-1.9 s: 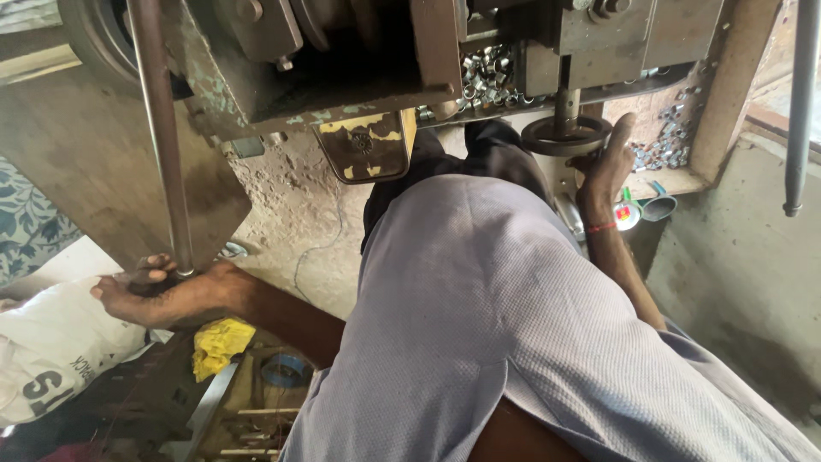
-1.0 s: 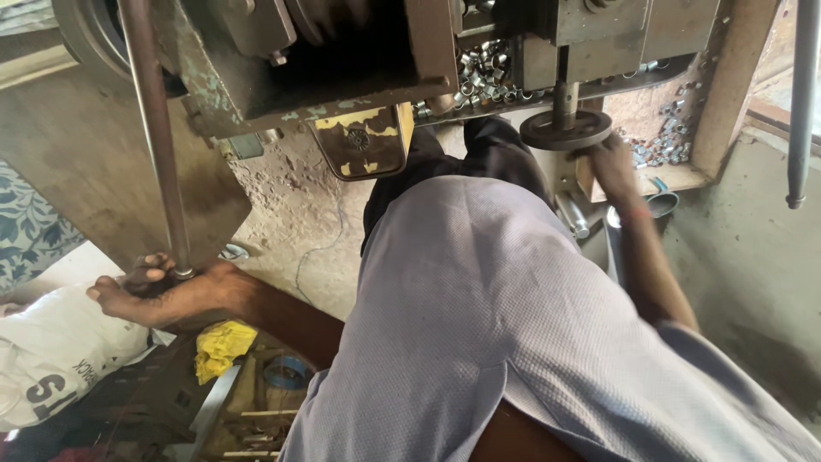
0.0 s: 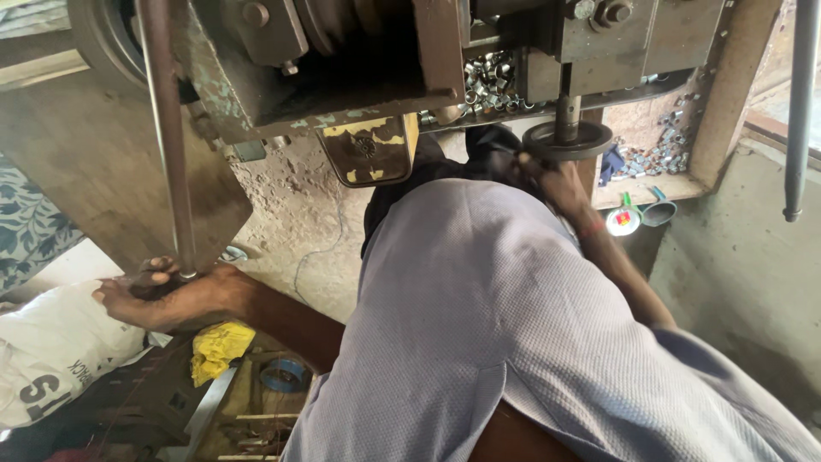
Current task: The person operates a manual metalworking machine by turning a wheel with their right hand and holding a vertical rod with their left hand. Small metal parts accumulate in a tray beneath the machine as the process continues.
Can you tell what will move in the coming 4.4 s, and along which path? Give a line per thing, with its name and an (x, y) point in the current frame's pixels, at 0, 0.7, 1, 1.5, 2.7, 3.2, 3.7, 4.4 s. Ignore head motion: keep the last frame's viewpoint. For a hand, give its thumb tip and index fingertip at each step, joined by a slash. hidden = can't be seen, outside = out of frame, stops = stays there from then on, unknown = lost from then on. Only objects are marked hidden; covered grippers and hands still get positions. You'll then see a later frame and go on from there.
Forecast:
long steel lever rod: (168, 132) (172, 131) (171, 132) (175, 131) (168, 133) (163, 124) (153, 118) (145, 105)
left hand: (103, 306)/(105, 271) (110, 300)/(105, 276) (107, 299)/(99, 276) (123, 295)/(115, 268) (106, 304)/(102, 273) (105, 303)/(94, 280) (87, 299)/(81, 274) (84, 295)/(107, 279)
right hand: (535, 156)/(534, 146) (651, 120)/(589, 131) (543, 146)/(541, 147) (538, 146)/(532, 140) (645, 123)/(585, 130) (641, 121)/(588, 139) (588, 152)/(575, 163) (517, 163)/(512, 143)

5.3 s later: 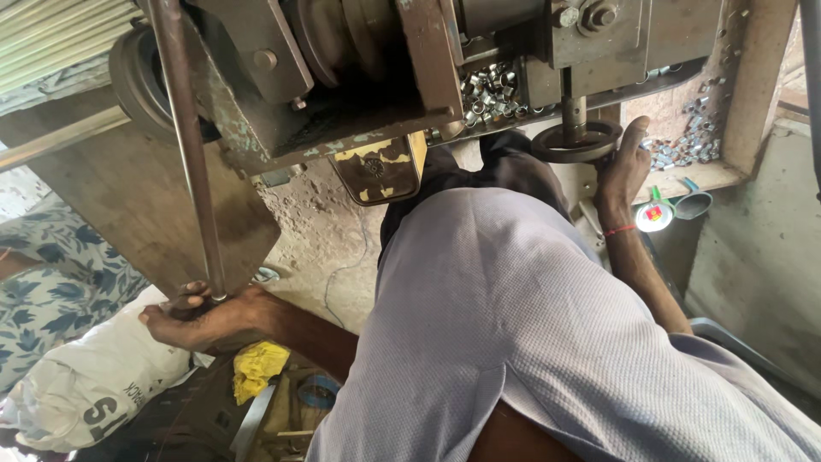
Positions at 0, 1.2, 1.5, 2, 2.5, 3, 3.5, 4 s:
left hand: (143, 321)/(161, 306) (159, 321)/(159, 299) (143, 321)/(157, 300) (143, 322)/(144, 302) (147, 318)/(156, 298) (154, 316)/(150, 297) (178, 328)/(162, 315) (152, 321)/(144, 300)
right hand: (651, 121)/(595, 130) (541, 147)/(537, 145) (547, 152)/(550, 146) (559, 158)/(550, 173) (656, 116)/(598, 128) (539, 147)/(538, 142) (571, 149)/(559, 140) (607, 150)/(595, 139)

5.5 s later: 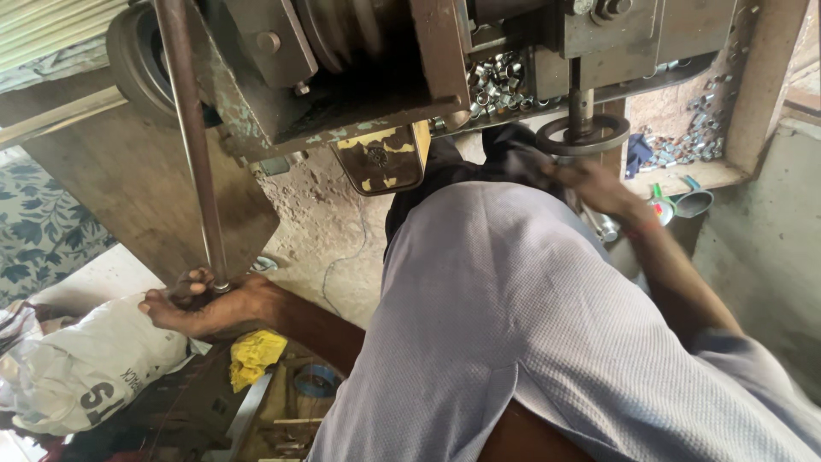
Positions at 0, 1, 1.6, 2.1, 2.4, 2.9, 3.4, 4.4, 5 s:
left hand: (142, 311)/(147, 289) (150, 310)/(152, 288) (152, 314)/(155, 291) (151, 315)/(151, 294) (162, 314)/(163, 291) (143, 311)/(142, 291) stops
right hand: (559, 177)/(548, 172) (612, 135)/(589, 134) (640, 119)/(601, 139) (592, 171)/(574, 183) (582, 144)/(566, 140) (567, 145)/(570, 132) (666, 110)/(601, 120) (551, 152)/(546, 151) (603, 142)/(607, 122)

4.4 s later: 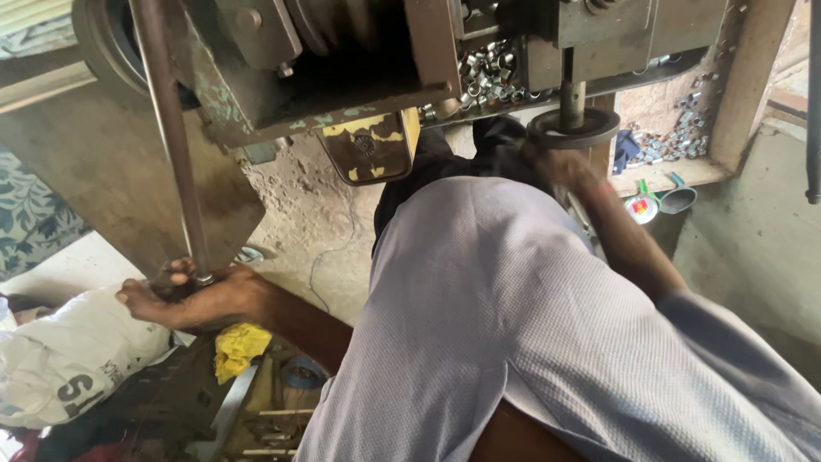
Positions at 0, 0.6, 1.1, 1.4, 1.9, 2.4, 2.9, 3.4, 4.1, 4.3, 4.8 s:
right hand: (541, 150)/(536, 149) (593, 140)/(597, 121) (651, 112)/(593, 124) (654, 114)/(594, 123) (563, 129)/(558, 129) (576, 137)/(567, 130) (551, 162)/(543, 157) (528, 147)/(536, 150) (632, 123)/(590, 126) (653, 119)/(598, 133) (634, 117)/(590, 143)

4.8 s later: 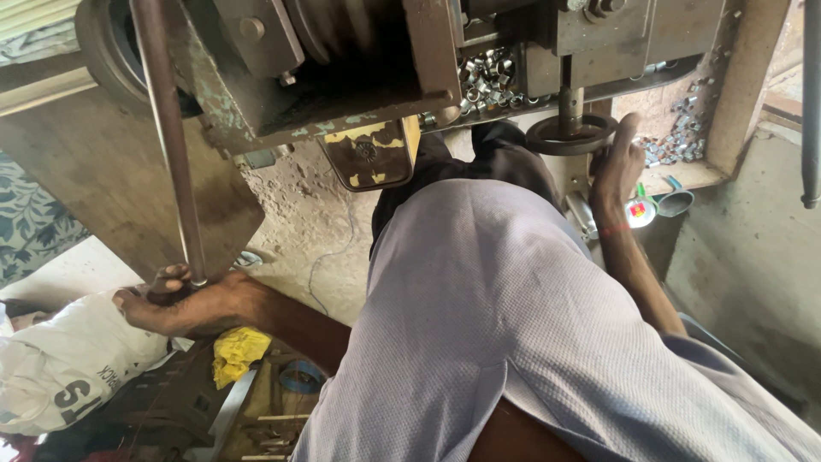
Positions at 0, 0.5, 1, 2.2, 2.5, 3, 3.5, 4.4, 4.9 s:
left hand: (122, 305)/(121, 287) (117, 307)/(126, 283) (121, 310)/(132, 289) (127, 315)/(126, 289) (128, 310)/(127, 291) (145, 313)/(137, 287) (119, 312)/(132, 291) (126, 311)/(126, 290) (126, 308)/(133, 289)
right hand: (630, 120)/(587, 146) (602, 164)/(587, 165) (545, 148)/(538, 136) (643, 118)/(594, 139) (538, 139)/(534, 140) (570, 144)/(562, 140) (587, 144)/(580, 130) (636, 119)/(591, 138) (592, 165)/(573, 165)

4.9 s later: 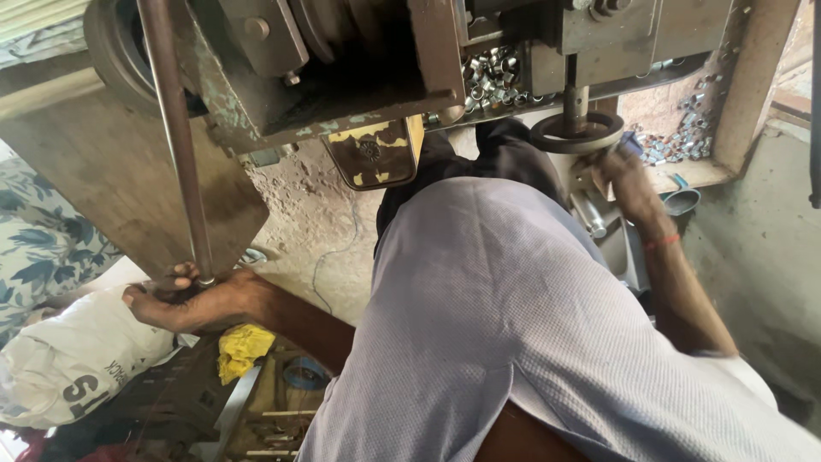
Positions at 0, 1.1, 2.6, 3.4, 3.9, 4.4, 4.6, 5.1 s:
left hand: (128, 302)/(135, 283) (124, 304)/(125, 282) (144, 300)/(138, 271) (125, 306)/(133, 283) (123, 307)/(130, 284) (116, 303)/(137, 287) stops
right hand: (595, 160)/(576, 160) (607, 128)/(575, 145) (577, 145)/(561, 136) (634, 125)/(593, 124) (657, 110)/(604, 144) (599, 142)/(586, 143) (543, 162)/(541, 159) (563, 165)/(560, 164)

